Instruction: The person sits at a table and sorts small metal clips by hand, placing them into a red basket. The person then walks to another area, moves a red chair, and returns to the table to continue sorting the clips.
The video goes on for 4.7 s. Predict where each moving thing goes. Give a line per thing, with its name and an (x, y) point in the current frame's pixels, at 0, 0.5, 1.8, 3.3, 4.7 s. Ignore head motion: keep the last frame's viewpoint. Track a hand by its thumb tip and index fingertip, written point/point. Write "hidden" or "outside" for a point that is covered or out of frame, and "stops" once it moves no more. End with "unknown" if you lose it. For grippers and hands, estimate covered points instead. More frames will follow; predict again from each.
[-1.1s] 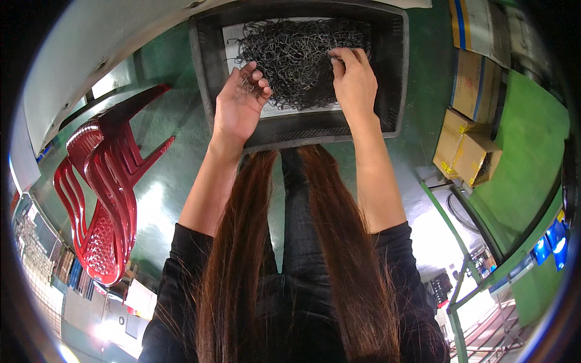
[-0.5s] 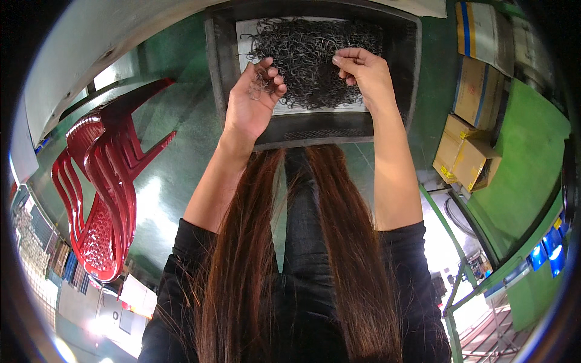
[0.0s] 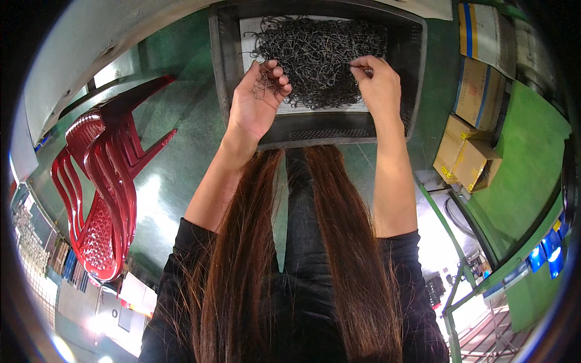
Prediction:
dark plastic crate of metal clips: (318, 71) (318, 71) (318, 71) (318, 69) (412, 209)
handful of small metal clips: (266, 83) (265, 83) (266, 81) (228, 96) (257, 67)
left hand: (255, 62)/(273, 64) (255, 63)/(270, 66) (257, 61)/(272, 63) (221, 73)/(236, 77) (243, 40)/(268, 34)
right hand: (356, 69)/(356, 65) (345, 52)/(350, 50) (330, 51)/(330, 54) (369, 128)/(370, 127) (387, 244)/(389, 239)

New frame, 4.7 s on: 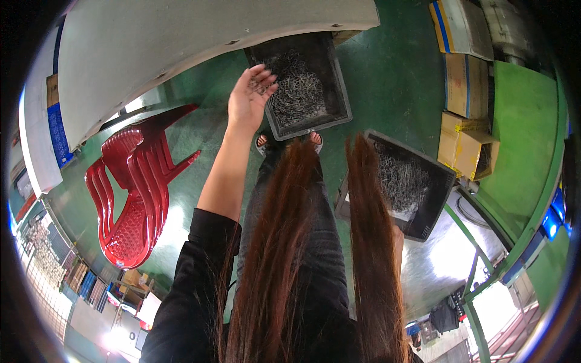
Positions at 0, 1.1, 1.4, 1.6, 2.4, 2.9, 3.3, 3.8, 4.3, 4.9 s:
dark plastic crate of metal clips: (399, 185) (307, 84) (303, 84) (297, 72) (297, 72) (297, 72) (297, 72) (297, 72) (297, 72) hidden
left hand: (247, 71)/(261, 66) (210, 191)/(219, 186) (219, 210)/(227, 205) (244, 226)/(248, 223) (240, 256)/(243, 251) (184, 278)/(184, 274) (184, 294)/(185, 292) (133, 260)/(134, 260) (54, 188)/(56, 184) (42, 114)/(43, 114)
right hand: (388, 227)/(389, 222) (326, 118)/(323, 116) (326, 112)/(320, 123) (347, 131)/(347, 132) (235, 167)/(236, 166) (180, 243)/(182, 235) (135, 267)/(135, 263) (116, 197)/(117, 195) (77, 165)/(80, 164) (54, 91)/(55, 90)

